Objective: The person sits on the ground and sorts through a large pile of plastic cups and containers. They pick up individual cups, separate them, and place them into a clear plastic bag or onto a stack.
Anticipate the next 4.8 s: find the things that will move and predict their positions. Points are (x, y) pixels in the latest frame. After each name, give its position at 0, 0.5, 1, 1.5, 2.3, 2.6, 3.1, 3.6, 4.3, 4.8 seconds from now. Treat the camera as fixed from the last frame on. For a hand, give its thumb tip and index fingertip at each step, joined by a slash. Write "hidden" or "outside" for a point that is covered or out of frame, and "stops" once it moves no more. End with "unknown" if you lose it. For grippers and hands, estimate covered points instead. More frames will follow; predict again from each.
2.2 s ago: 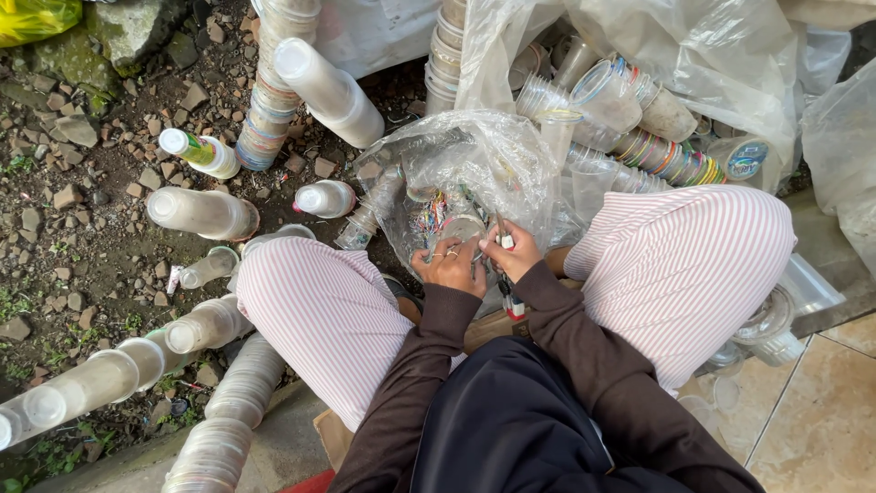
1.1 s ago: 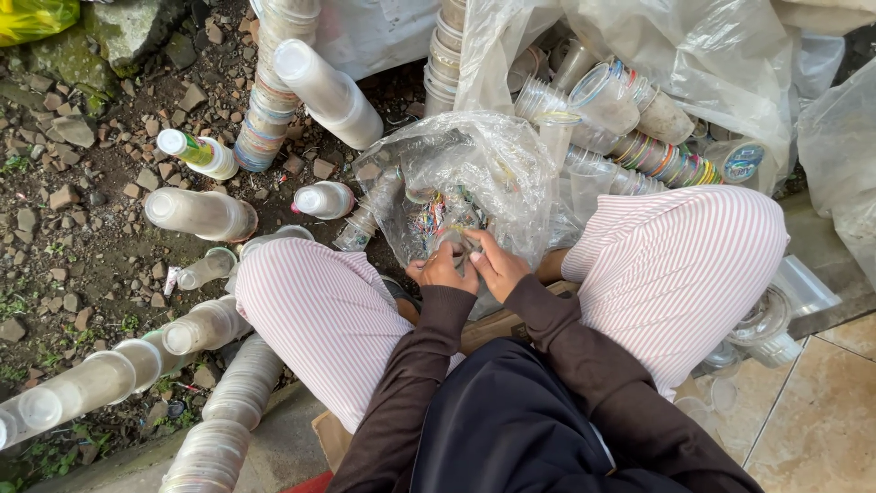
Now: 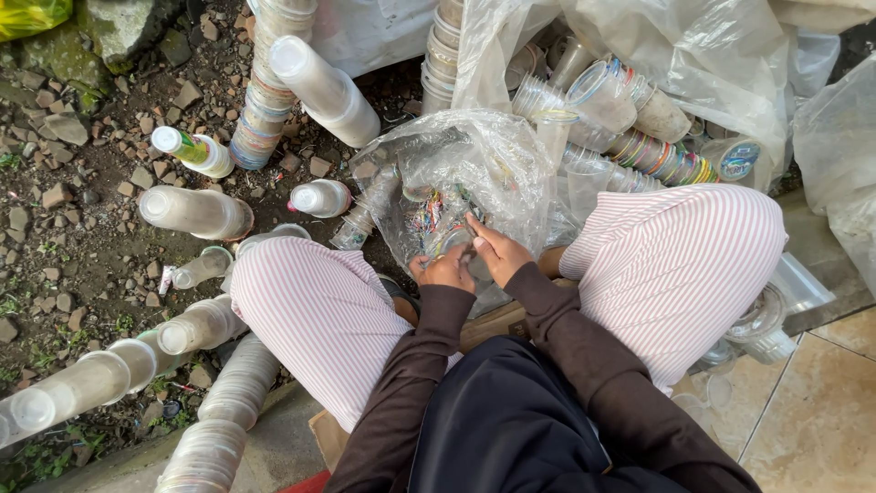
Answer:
clear plastic cup with yellow rim: (449, 248) (446, 245) (444, 246) (446, 247) (438, 239) (439, 239) (444, 240) (454, 238) (455, 232) (437, 224)
knife with red and black handle: (474, 249) (469, 256) (480, 265) (472, 256) (487, 265) (484, 265) (471, 250) (482, 250) (498, 279) (473, 259)
left hand: (463, 260)/(469, 254) (456, 254)/(455, 247) (455, 257)/(455, 242) (465, 262)/(464, 255) (453, 254)/(452, 247) (459, 250)/(458, 247) (456, 254)/(457, 253) (465, 256)/(468, 258) (463, 246)/(456, 253) (446, 241)/(440, 246)
right hand: (479, 241)/(466, 214) (472, 263)/(463, 233) (467, 263)/(457, 230) (471, 245)/(463, 220) (465, 257)/(459, 233) (466, 250)/(461, 224) (473, 248)/(464, 224) (487, 236)/(473, 219) (478, 243)/(486, 240) (468, 263)/(470, 237)

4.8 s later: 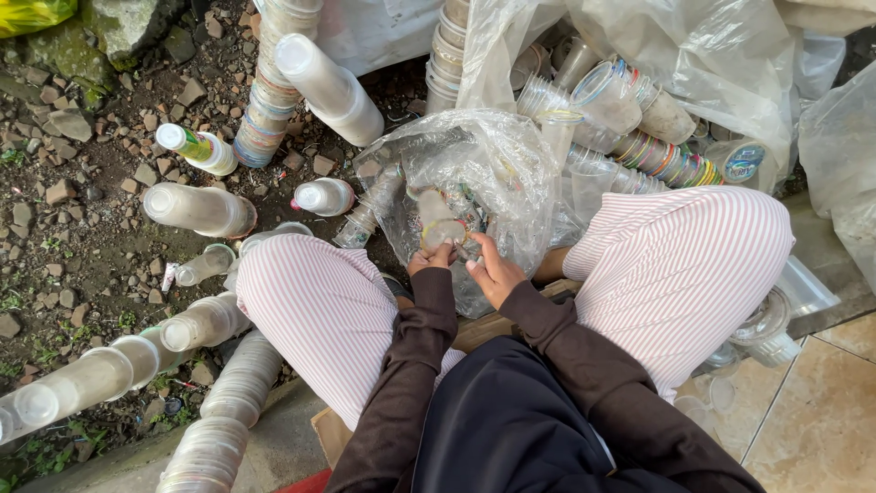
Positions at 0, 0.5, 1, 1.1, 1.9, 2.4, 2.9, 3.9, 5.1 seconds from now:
clear plastic cup with yellow rim: (439, 223) (425, 231) (427, 235) (427, 236) (432, 236) (429, 232) (431, 233) (426, 236) (432, 241)
knife with red and black handle: (475, 257) (487, 268) (489, 267) (475, 260) (481, 258) (494, 275) (496, 275) (481, 264) (487, 265)
left hand: (448, 240)/(442, 245) (453, 245)/(444, 241) (449, 252)/(447, 255) (449, 254)/(446, 258) (450, 250)/(448, 255) (452, 243)/(448, 250) (454, 243)/(448, 250) (448, 246)/(443, 251) (453, 256)/(452, 263)
right hand: (471, 262)/(472, 236) (467, 264)/(461, 240) (471, 263)/(461, 240) (473, 266)/(466, 234) (476, 252)/(463, 237) (482, 247)/(467, 233) (485, 246)/(472, 231) (466, 267)/(457, 232) (469, 261)/(461, 243)

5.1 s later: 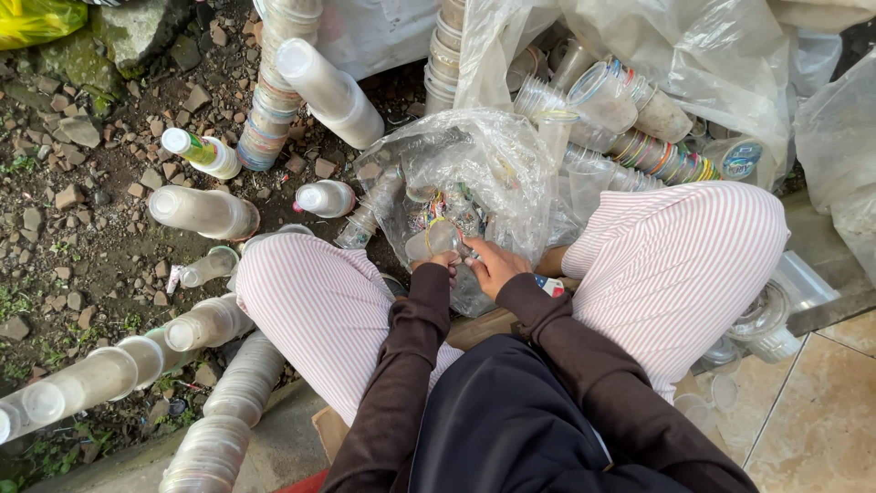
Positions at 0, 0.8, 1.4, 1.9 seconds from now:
left hand: (454, 257)/(454, 264) (451, 246)/(449, 255) (454, 245)/(449, 249) (453, 249)/(440, 251)
right hand: (469, 261)/(461, 244) (473, 252)/(465, 247) (494, 234)/(483, 228) (471, 268)/(467, 243)

